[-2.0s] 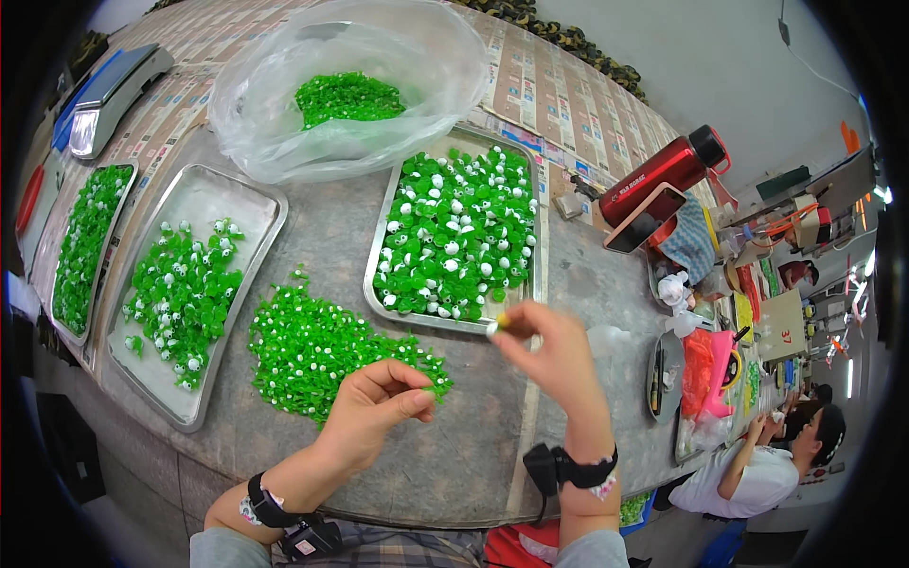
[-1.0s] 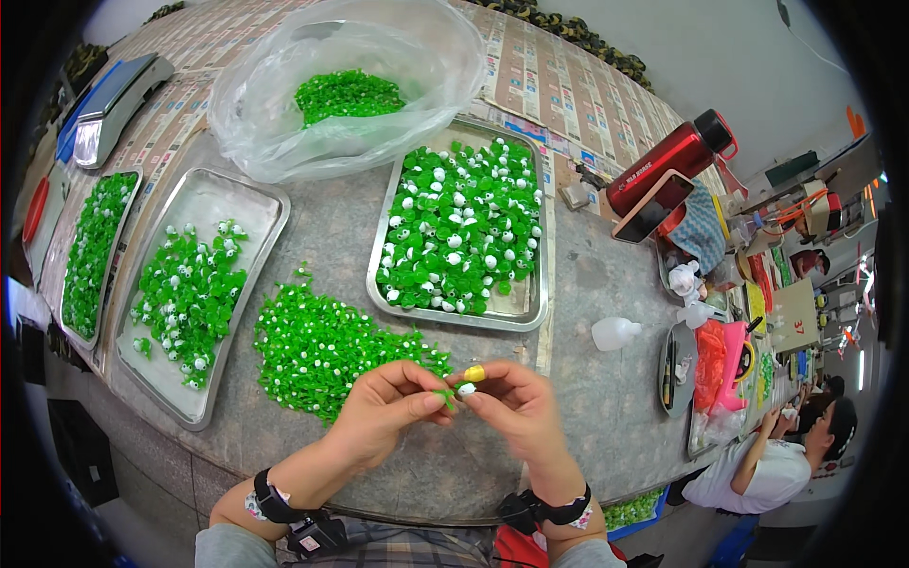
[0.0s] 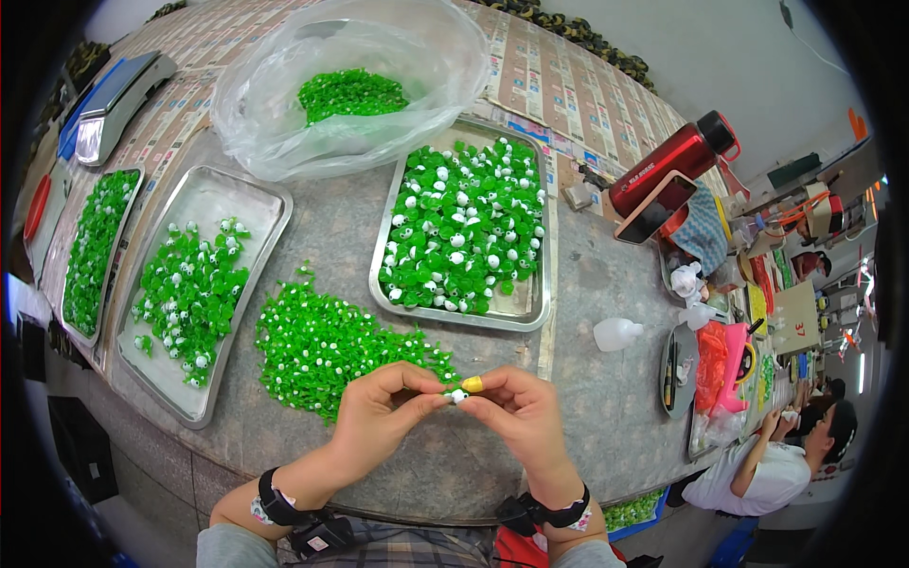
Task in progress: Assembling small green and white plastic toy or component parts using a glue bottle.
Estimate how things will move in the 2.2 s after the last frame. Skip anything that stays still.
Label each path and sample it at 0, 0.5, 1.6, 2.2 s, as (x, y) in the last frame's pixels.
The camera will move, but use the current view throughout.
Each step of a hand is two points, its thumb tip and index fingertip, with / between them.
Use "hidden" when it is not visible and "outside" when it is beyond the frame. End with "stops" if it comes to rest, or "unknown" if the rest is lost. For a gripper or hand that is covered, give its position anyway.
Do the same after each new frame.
left hand: (440, 400)/(439, 392) (441, 408)/(437, 398) (401, 360)/(418, 355) (389, 350)/(405, 348)
right hand: (468, 405)/(468, 385) (469, 399)/(458, 382) (469, 370)/(478, 364) (489, 360)/(495, 352)

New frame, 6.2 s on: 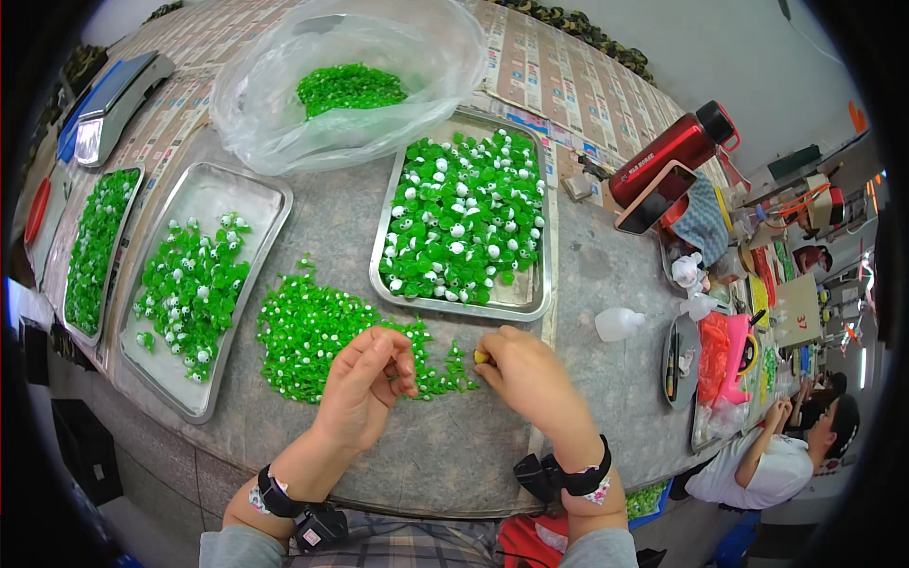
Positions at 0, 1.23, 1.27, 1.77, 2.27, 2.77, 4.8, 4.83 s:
translucent white glue bottle: (618, 324) (618, 324) (618, 324) (618, 324) (633, 328) (581, 398) (634, 326) (630, 320)
right hand: (484, 366)/(488, 352) (473, 387)/(474, 374) (473, 388)/(474, 375) (658, 326)/(683, 314) (625, 331)/(638, 305) (585, 431)/(602, 368) (636, 345)/(644, 323) (634, 330)/(639, 312)

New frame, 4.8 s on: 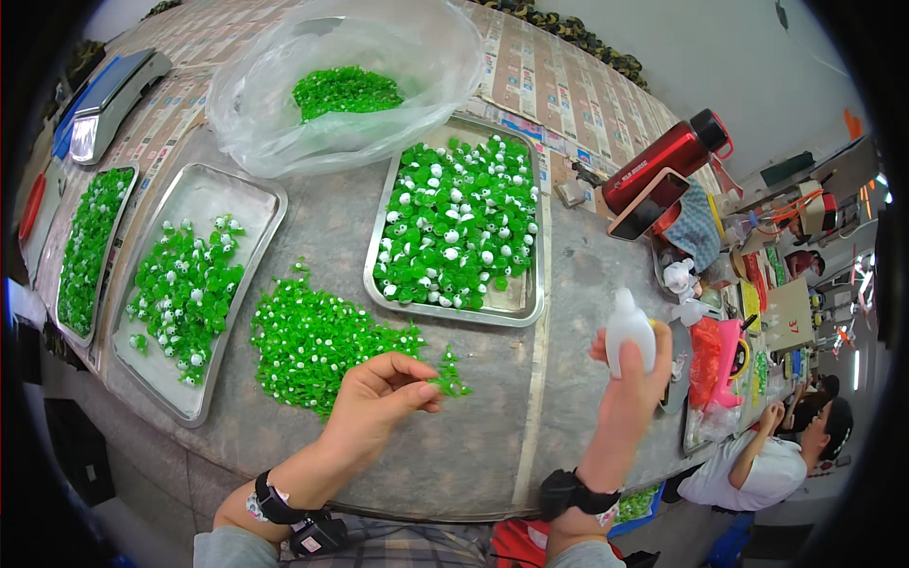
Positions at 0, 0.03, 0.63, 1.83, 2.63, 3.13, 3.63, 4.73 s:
translucent white glue bottle: (629, 332) (625, 326) (608, 331) stops
white ball piece with green leaves: hidden hidden hidden (461, 385) (457, 393) (388, 354) hidden hidden
right hand: (631, 350)/(638, 329) (628, 336)/(634, 318) (592, 315)/(604, 298) (471, 397)/(471, 371) (465, 398)/(454, 379) (507, 360)/(499, 348) (475, 392)/(483, 382) (467, 411)/(477, 398)

